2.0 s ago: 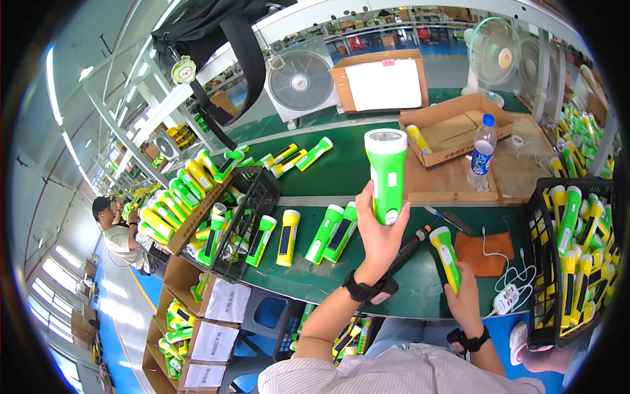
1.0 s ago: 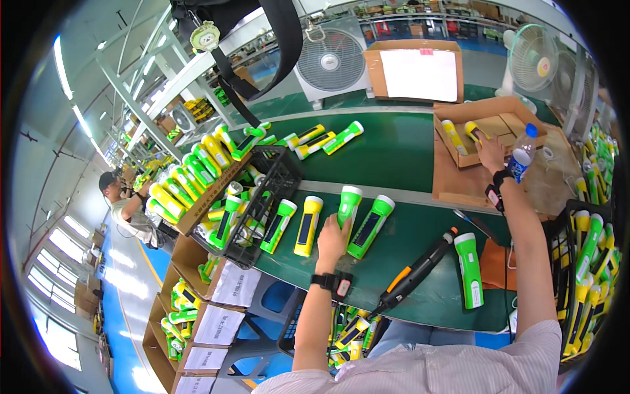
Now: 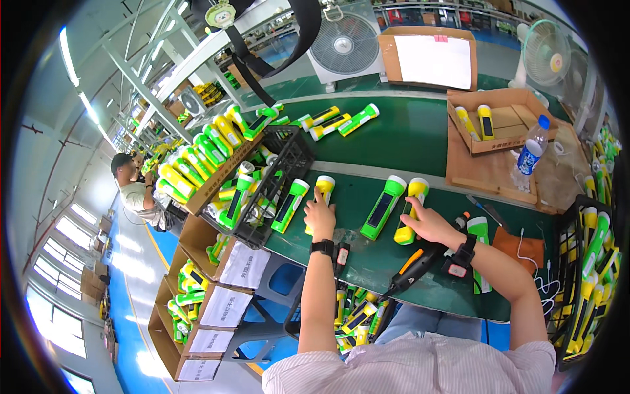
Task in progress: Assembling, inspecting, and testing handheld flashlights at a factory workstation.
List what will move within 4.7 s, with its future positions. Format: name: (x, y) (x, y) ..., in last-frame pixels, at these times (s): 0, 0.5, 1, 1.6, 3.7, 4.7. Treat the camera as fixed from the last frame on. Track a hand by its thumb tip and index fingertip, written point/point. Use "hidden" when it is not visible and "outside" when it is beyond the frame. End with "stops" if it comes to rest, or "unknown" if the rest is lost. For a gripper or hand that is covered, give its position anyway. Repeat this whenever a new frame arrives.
green and yellow flashlight: (479, 251) (479, 251) (479, 251) (479, 251) (485, 245) (458, 238)
green solar flashlight: (290, 205) (290, 205) (297, 198) (355, 187) (369, 204) (368, 208)
yellow and green solar flashlight: (320, 202) (384, 197) (506, 121) (498, 123) stops
left hand: (334, 207)/(315, 189) (378, 209)/(369, 176) (302, 203)/(293, 185) (329, 176)/(358, 164) (386, 205)/(368, 182) (451, 233)/(453, 219)
right hand: (404, 222)/(408, 198) (398, 244)/(400, 195) (507, 132)/(512, 121) (444, 171)/(440, 162) (471, 272)/(479, 251) (443, 265)/(463, 231)

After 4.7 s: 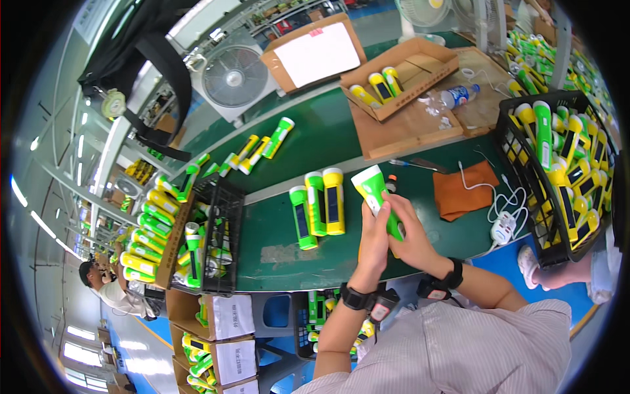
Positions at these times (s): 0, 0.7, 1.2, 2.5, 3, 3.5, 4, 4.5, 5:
green and yellow flashlight: (380, 204) (421, 209) (424, 216) (412, 219) (411, 233) (413, 237) (417, 233) (409, 208) (426, 228)
shallow cardboard tray: (401, 77) (401, 77) (401, 77) (401, 77) (400, 77) (422, 68) (444, 62) (445, 70) (445, 70)
left hand: (379, 202)/(377, 189) (418, 207)/(423, 200) (419, 199)/(425, 197) (401, 194)/(413, 197) (406, 217)/(410, 214) (410, 223)/(413, 218) (410, 214)/(415, 214) (395, 181)/(412, 191) (423, 210)/(425, 206)
right hand: (387, 234)/(388, 194) (425, 257)/(433, 220) (430, 261)/(434, 226) (444, 284)/(447, 287) (388, 126)/(388, 111) (392, 103)/(393, 100) (410, 90)/(410, 83) (431, 276)/(431, 251) (435, 261)/(449, 255)

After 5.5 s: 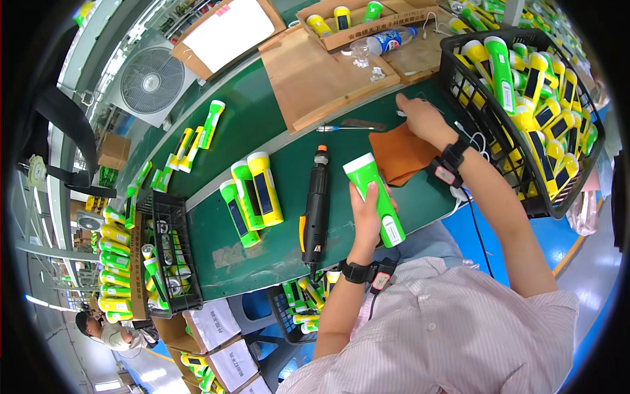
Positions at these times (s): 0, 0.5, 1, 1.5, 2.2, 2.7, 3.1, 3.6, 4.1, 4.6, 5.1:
green and yellow flashlight: (375, 200) (377, 191) (378, 192) (355, 195) (365, 179) (367, 181) (337, 238) (356, 233) (546, 125) (566, 164) hidden
green and yellow solar flashlight: (264, 188) (264, 188) (264, 188) (264, 188) (264, 188) (264, 188) (264, 188) (264, 188) (264, 188) (271, 177) (276, 166)
white charging cable: (471, 140) (446, 164) (448, 162) (444, 164) (445, 139) stops
left hand: (374, 183)/(372, 176) (391, 195)/(356, 167) (396, 199)/(363, 172) (357, 193)/(339, 173) (345, 187)/(351, 167) (378, 210)/(357, 184) (281, 269)/(293, 215) (333, 242)/(290, 206) (259, 234)/(243, 225) (285, 178)/(251, 157) (294, 177)/(264, 142)
right hand: (407, 114)/(405, 105) (389, 177)/(385, 170) (387, 179)/(395, 175) (420, 142)/(417, 127) (387, 222)/(398, 208) (381, 218)/(381, 178) (384, 228)/(358, 218) (392, 234)/(374, 215) (538, 156)/(564, 145) (574, 150)/(590, 135) (362, 222)/(350, 185)

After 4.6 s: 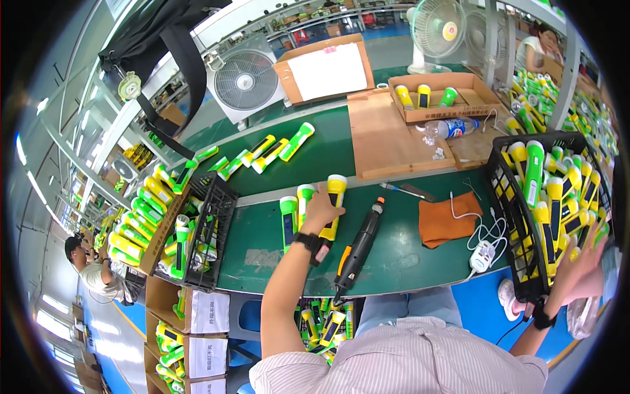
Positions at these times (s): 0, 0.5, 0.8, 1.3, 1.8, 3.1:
green and yellow solar flashlight: (334, 205) (348, 196) (332, 214) stops
green and yellow flashlight: (296, 142) (296, 142) (296, 142) (312, 133) (399, 217) (392, 237)
left hand: (342, 211)/(320, 183) (354, 212)/(342, 174) (345, 209)/(340, 178) (311, 149)/(300, 141) (400, 214)/(402, 209) (388, 212)/(397, 216)
right hand: (580, 239)/(595, 226) (397, 264)/(400, 231) (406, 267)/(408, 240) (404, 268)/(405, 245) (402, 255)/(410, 228) (408, 305)/(410, 302)

